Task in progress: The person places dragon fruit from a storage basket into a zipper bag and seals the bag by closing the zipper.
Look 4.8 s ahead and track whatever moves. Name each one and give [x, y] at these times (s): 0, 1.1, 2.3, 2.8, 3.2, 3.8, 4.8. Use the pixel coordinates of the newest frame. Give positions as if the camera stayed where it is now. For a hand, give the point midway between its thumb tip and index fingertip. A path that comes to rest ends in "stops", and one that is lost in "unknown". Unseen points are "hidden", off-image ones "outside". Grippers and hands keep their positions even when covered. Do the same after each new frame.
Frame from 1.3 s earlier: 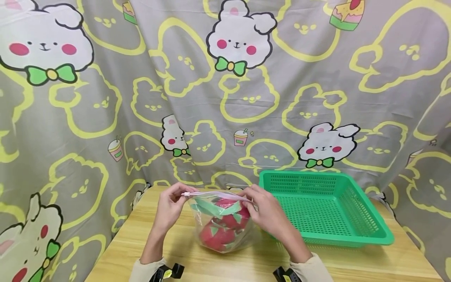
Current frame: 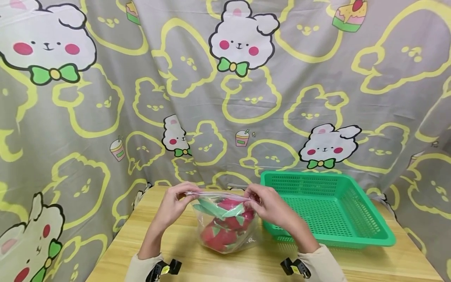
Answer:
clear zipper bag of dragon fruit: [224, 222] [226, 223] [226, 221] [227, 220] [230, 213] stops
right hand: [245, 204] [248, 206] [245, 203] [246, 201] [249, 195] [248, 201] [250, 199]

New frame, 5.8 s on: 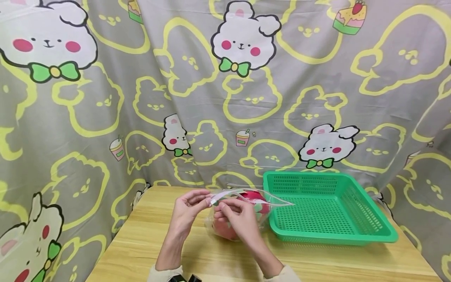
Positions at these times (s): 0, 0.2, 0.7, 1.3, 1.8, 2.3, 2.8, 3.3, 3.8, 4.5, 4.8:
right hand: [218, 205] [216, 204] [213, 203] [213, 203] [217, 201] [216, 201] [217, 199] [217, 200] [219, 198] [225, 197] [226, 195]

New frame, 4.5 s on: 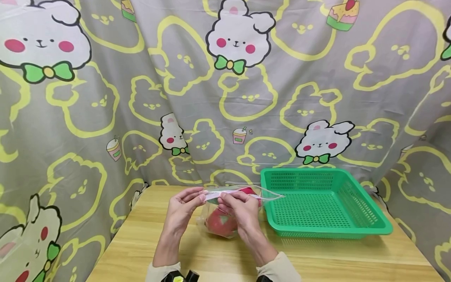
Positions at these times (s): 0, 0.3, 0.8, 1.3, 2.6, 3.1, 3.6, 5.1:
clear zipper bag of dragon fruit: [229, 210] [227, 209] [224, 204] [226, 206] [224, 211] [224, 211] [223, 211] [219, 211]
left hand: [203, 194] [201, 192] [201, 188] [202, 190] [195, 194] [194, 195] [191, 195] [184, 195]
right hand: [223, 194] [223, 193] [230, 191] [232, 193] [241, 196] [248, 197] [253, 198] [269, 201]

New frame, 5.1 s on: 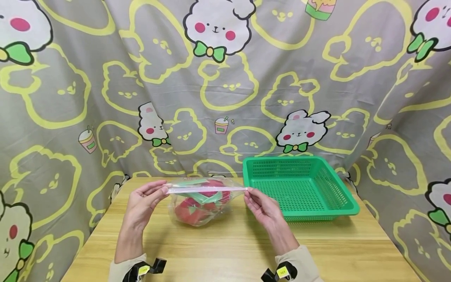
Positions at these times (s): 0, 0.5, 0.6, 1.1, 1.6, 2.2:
clear zipper bag of dragon fruit: [201, 201] [201, 202] [203, 204] [207, 215] [208, 207] [208, 201]
left hand: [165, 187] [163, 187] [162, 187] [166, 187] [175, 175] [178, 172]
right hand: [250, 190] [252, 191] [252, 190] [254, 186] [250, 173] [242, 171]

